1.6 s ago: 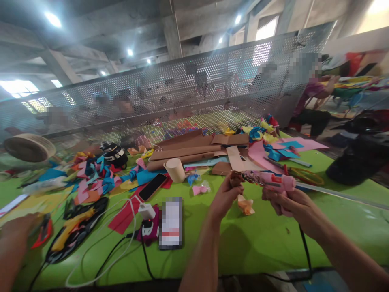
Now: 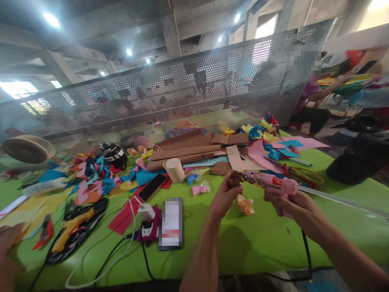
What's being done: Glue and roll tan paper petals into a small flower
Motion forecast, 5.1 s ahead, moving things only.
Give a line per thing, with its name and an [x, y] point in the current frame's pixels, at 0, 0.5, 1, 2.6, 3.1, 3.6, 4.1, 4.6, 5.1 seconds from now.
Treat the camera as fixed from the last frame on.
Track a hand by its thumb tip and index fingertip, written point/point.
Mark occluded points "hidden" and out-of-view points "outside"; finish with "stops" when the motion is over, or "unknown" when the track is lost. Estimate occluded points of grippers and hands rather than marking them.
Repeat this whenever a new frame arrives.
pink hot glue gun: [275, 183] [273, 184] [271, 184] [314, 193] [314, 200] stops
brown paper cone: [235, 178] [235, 178] [235, 179] [225, 172] [224, 171] [223, 171] [227, 177] [237, 183] [240, 188]
tan paper petals: [246, 204] [246, 204] [246, 204] [246, 204] [246, 204] [249, 176] [243, 177] [264, 184] [253, 191]
left hand: [244, 189]/[242, 180] [244, 189]/[242, 179] [245, 190]/[243, 181] [236, 180]/[233, 176] [236, 179]/[231, 178] [240, 178]/[234, 178] [246, 182]/[240, 182] [253, 189]/[244, 188] [246, 194]/[245, 192]
right hand: [268, 193]/[270, 204] [265, 194]/[270, 206] [265, 197]/[263, 203] [303, 190]/[319, 208] [260, 205]/[261, 197] [253, 182]/[255, 182] [251, 177]/[247, 175] [266, 175]/[263, 175] [257, 180]/[256, 182]

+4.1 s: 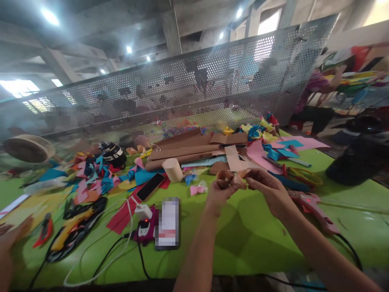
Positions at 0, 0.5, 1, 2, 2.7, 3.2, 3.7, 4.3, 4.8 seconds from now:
brown paper cone: [224, 178] [233, 184] [237, 189] [235, 190] [235, 191] stops
tan paper petals: [240, 178] [260, 186] [249, 193] [244, 189] [246, 189] [249, 194] stops
left hand: [242, 184]/[237, 183] [249, 191]/[240, 189] [243, 195]/[242, 194] [254, 197]/[250, 187] [252, 198]/[250, 190] [248, 203]/[248, 198] [248, 202]/[250, 195] [248, 202]/[251, 192] [248, 202]/[246, 198]
right hand: [247, 179]/[244, 176] [262, 178]/[260, 176] [253, 183]/[253, 184] [249, 181]/[249, 184] [246, 184]/[245, 179] [247, 189]/[244, 188] stops

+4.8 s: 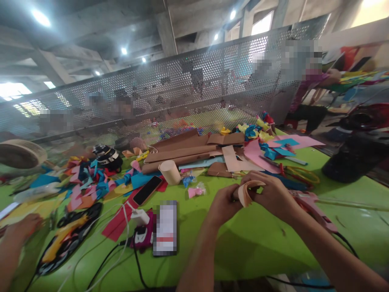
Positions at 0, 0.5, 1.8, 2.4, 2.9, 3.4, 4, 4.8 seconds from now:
brown paper cone: [236, 195] [230, 186] [233, 191] [235, 192] [236, 194] [234, 193] [234, 192] [236, 196]
tan paper petals: [245, 194] [239, 179] [238, 185] [239, 183] [240, 183] [237, 181] [237, 182] [239, 191]
left hand: [246, 203]/[245, 199] [236, 192]/[234, 182] [247, 197]/[243, 188] [236, 182]/[240, 192] [237, 183]/[237, 195] [235, 182]/[240, 191] [237, 182]/[241, 192] [241, 189]/[243, 196]
right hand: [246, 189]/[242, 189] [241, 187]/[242, 185] [243, 191]/[238, 192] [245, 191]/[238, 194] [245, 191]/[239, 194] [243, 190]/[239, 192] [243, 191]/[238, 195] [250, 203]/[241, 203]

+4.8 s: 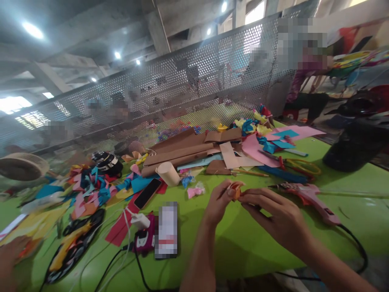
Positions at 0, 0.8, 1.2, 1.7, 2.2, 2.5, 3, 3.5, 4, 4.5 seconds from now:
right hand: [246, 202]/[238, 202] [246, 198]/[240, 198] [246, 191]/[239, 193] [244, 192]/[238, 197] [243, 194]/[243, 194] [241, 195]/[240, 195] [242, 193]/[238, 195] [243, 192]/[239, 196] [243, 197]/[238, 199] [244, 192]/[239, 196]

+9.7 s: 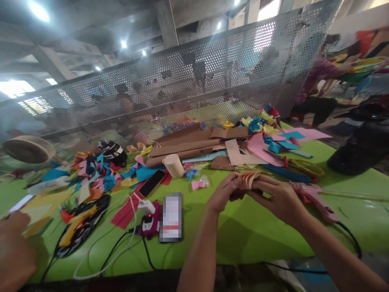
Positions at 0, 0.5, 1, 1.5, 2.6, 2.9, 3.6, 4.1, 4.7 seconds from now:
brown paper cone: [238, 193] [237, 193] [237, 193] [236, 185] [227, 175] stops
tan paper petals: [247, 180] [248, 181] [246, 182] [245, 174] [236, 173] stops
left hand: [243, 180]/[244, 183] [244, 179]/[244, 182] [239, 178]/[243, 181] [234, 174]/[242, 177] [229, 177]/[230, 175] [230, 178]/[230, 177] [228, 178]/[230, 177] [232, 181]/[232, 175] [234, 182]/[233, 175]
right hand: [249, 189]/[242, 190] [248, 191]/[241, 190] [248, 191]/[241, 191] [248, 182]/[244, 185] [240, 180]/[234, 181] [241, 182]/[233, 183] [241, 182]/[232, 182] [240, 183]/[230, 181] [241, 182]/[230, 179]

